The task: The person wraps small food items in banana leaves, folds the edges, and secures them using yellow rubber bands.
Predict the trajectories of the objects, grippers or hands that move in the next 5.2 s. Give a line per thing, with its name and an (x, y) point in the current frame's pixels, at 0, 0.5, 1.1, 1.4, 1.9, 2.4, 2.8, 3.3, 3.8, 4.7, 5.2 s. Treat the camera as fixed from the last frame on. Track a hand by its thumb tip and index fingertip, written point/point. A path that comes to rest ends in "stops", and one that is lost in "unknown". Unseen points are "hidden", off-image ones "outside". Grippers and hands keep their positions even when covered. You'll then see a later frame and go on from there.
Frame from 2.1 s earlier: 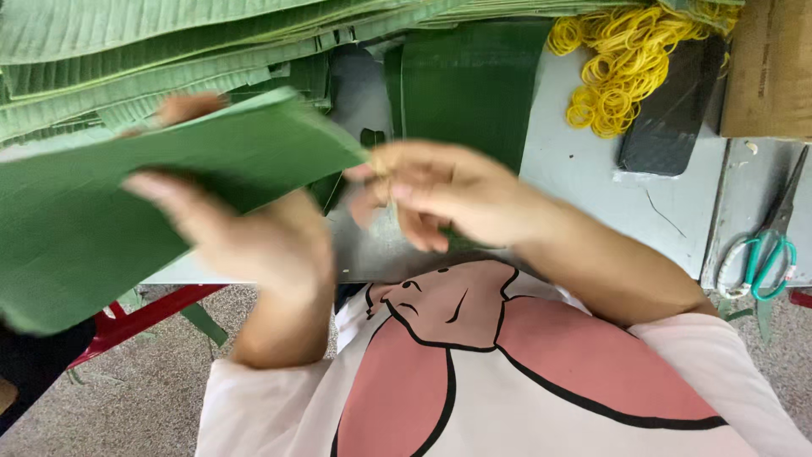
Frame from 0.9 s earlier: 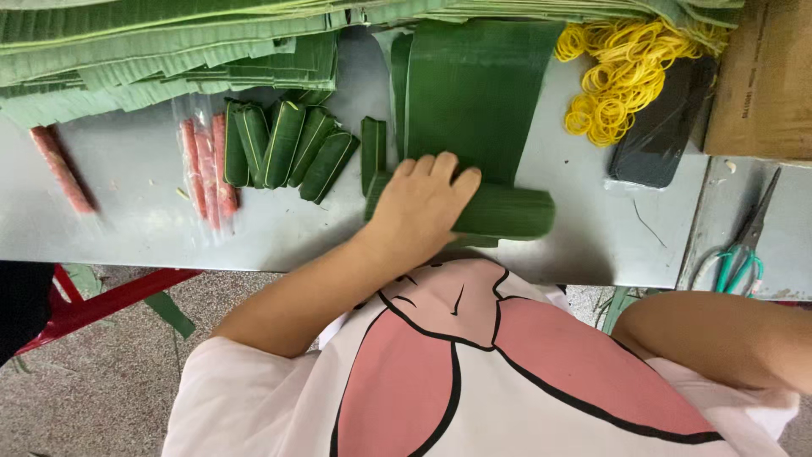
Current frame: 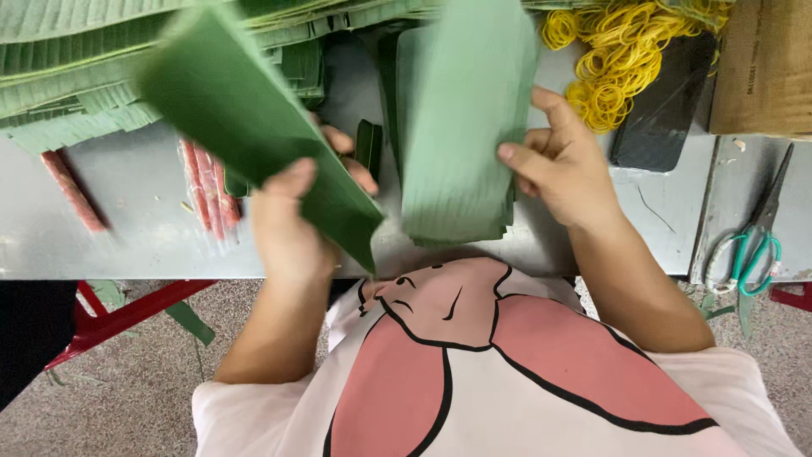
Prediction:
banana leaf piece: (260, 127) (520, 141) (478, 225) (460, 206) (470, 138) (467, 135) (472, 134) (465, 128) (465, 128) (469, 141) (468, 133)
plastic-wrapped pink meat stick: (74, 190) (74, 190) (74, 190) (74, 190) (74, 190) (188, 144) (196, 132) (452, 172) (470, 163) (477, 167) (475, 160)
left hand: (330, 170)/(337, 135) (464, 182)/(481, 163) (485, 231)/(487, 216) (405, 205)/(405, 192) (86, 174)/(11, 152) (191, 152)/(184, 137) (214, 136)/(198, 134) (432, 180)/(442, 152) (458, 175)/(469, 169) (433, 174)/(418, 182) (452, 180)/(452, 159)
right hand: (506, 150)/(527, 97) (535, 177)/(527, 139) (476, 217)/(514, 198) (489, 194)/(484, 172) (455, 201)/(448, 172) (450, 194)/(443, 166) (456, 193)/(448, 166) (499, 180)/(465, 164) (485, 195)/(484, 161) (497, 169)/(515, 180) (483, 188)/(478, 159)

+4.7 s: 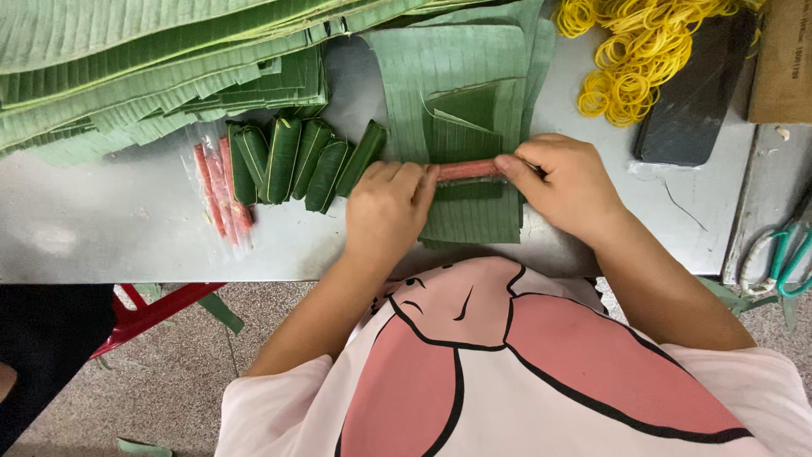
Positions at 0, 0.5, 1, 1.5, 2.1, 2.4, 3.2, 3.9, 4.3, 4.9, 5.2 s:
banana leaf piece: (467, 137) (464, 129) (469, 133) (462, 179) hidden hidden hidden hidden hidden hidden hidden
banana leaf wrapper sheet: (457, 127) (457, 127) (457, 127) (458, 130) (468, 117) (469, 117) (465, 83) (460, 87) (499, 159) (515, 169) (530, 197)
left hand: (432, 172)/(417, 182) (451, 179)/(450, 157) (456, 157)/(454, 135) (453, 243)/(461, 228) (465, 169)/(470, 133) (461, 178)/(456, 156) (445, 132)/(445, 101) (451, 117)/(440, 71) (494, 188)/(513, 148) (495, 192)/(496, 118) (490, 264)/(503, 130)
right hand: (499, 164)/(519, 174) (484, 185)/(476, 155) (484, 155)/(482, 131) (483, 199)/(474, 175) (481, 194)/(478, 162) (482, 183)/(482, 152) (479, 129)/(469, 90) (478, 121)/(474, 68) (556, 162)/(548, 122) (497, 250)/(505, 176) (508, 257)/(520, 170)

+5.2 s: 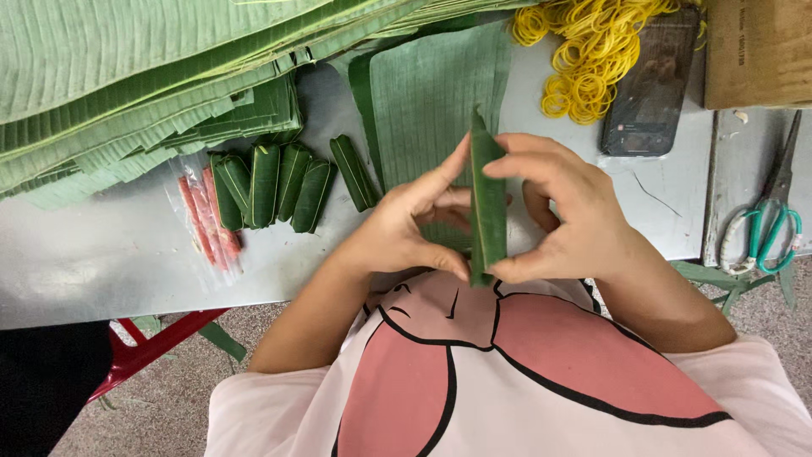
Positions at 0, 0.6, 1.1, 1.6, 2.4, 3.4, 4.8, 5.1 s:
banana leaf wrapper sheet: (487, 201) (471, 236) (465, 197) (494, 204) (459, 207) (421, 151) (445, 205) (422, 268)
yellow rubber band: hidden hidden hidden hidden hidden (425, 170) (469, 205) (432, 265)
left hand: (467, 267)/(468, 137) (449, 246)/(490, 174) (463, 254)/(462, 154) (469, 222)/(488, 169) (473, 264)/(431, 153) (447, 212)/(388, 105) (469, 266)/(412, 143) (408, 331)/(406, 202)
right hand: (485, 259)/(488, 173) (454, 246)/(452, 221) (484, 205)/(478, 157) (508, 182)/(498, 169) (648, 59)/(649, 45) (474, 241)/(468, 228) (468, 217)/(439, 180) (455, 199)/(451, 214)

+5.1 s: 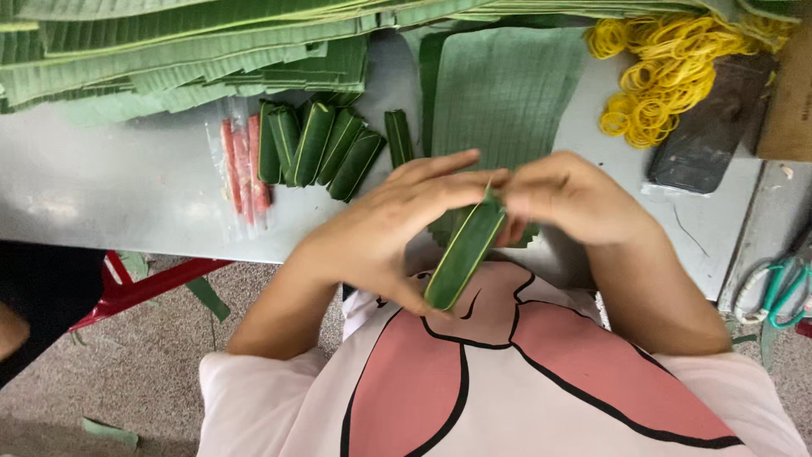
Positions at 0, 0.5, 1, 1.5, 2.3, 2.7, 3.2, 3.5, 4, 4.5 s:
banana leaf wrapper sheet: (464, 254) (339, 129) stops
banana leaf piece: hidden hidden hidden (550, 140) (512, 104) (490, 118) (546, 159) (499, 197) (481, 221) (509, 130)
plastic-wrapped pink meat stick: hidden hidden hidden (213, 167) (213, 167) (213, 167) (213, 167) (213, 167) (213, 167) (226, 154)
left hand: (443, 312)/(482, 181) (379, 196)/(389, 149) (407, 165)/(403, 117) (481, 167)/(502, 143) (490, 169)/(497, 141) (457, 123)/(467, 134) (494, 196)/(512, 196) (463, 153)/(491, 159) (485, 229)/(482, 221) (226, 150)/(215, 150)

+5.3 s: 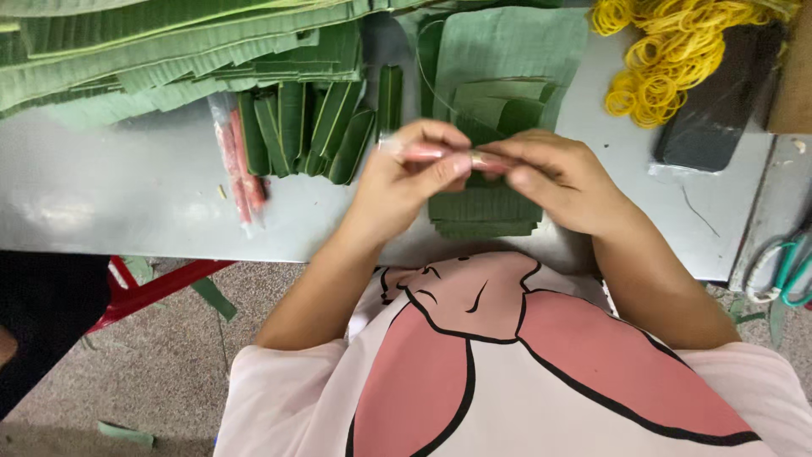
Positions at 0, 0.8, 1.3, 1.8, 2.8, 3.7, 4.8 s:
banana leaf wrapper sheet: (497, 108) (497, 108) (497, 108) (497, 108) (500, 92) (494, 49) (512, 124)
banana leaf piece: (497, 127) (493, 132) (494, 132) (482, 122) hidden hidden hidden
plastic-wrapped pink meat stick: (457, 157) (483, 156) hidden hidden hidden hidden hidden
left hand: (456, 164)/(462, 149) (465, 190)/(467, 157) (473, 164)/(477, 133) (467, 205)/(465, 180) (474, 171)/(473, 146) (470, 108)/(470, 74) (494, 174)/(512, 131)
right hand: (508, 174)/(491, 153) (498, 197)/(496, 162) (501, 167)/(505, 136) (501, 146)/(501, 119) (492, 176)/(495, 145) (499, 109)/(494, 69) (514, 192)/(533, 104)

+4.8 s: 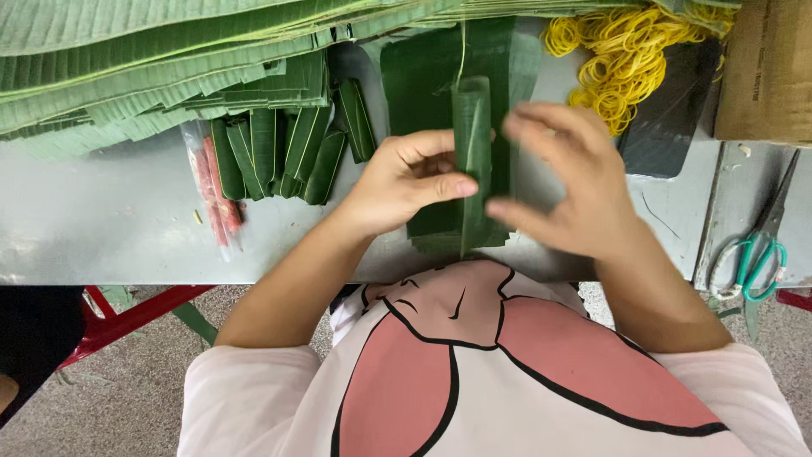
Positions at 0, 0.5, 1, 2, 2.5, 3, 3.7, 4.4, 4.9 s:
banana leaf wrapper sheet: (472, 159) (500, 188) (503, 215) (520, 214) (505, 210) (493, 188) (489, 154) (471, 187) (483, 221)
yellow rubber band: hidden hidden hidden hidden hidden hidden (481, 178) (511, 157) (520, 224)
left hand: (472, 188)/(488, 147) (479, 261)/(480, 119) (472, 220)/(511, 190) (497, 237)/(529, 167) (497, 266)/(495, 150) (483, 249)/(479, 129) (481, 212)/(469, 90) (501, 214)/(449, 119) (476, 280)/(497, 156)
right hand: (491, 205)/(504, 123) (493, 246)/(503, 168) (491, 229)/(487, 199) (544, 180)/(535, 169) (648, 69)/(651, 55) (628, 97)/(629, 91) (498, 231)/(490, 225) (504, 186)/(480, 129) (526, 191)/(488, 170)

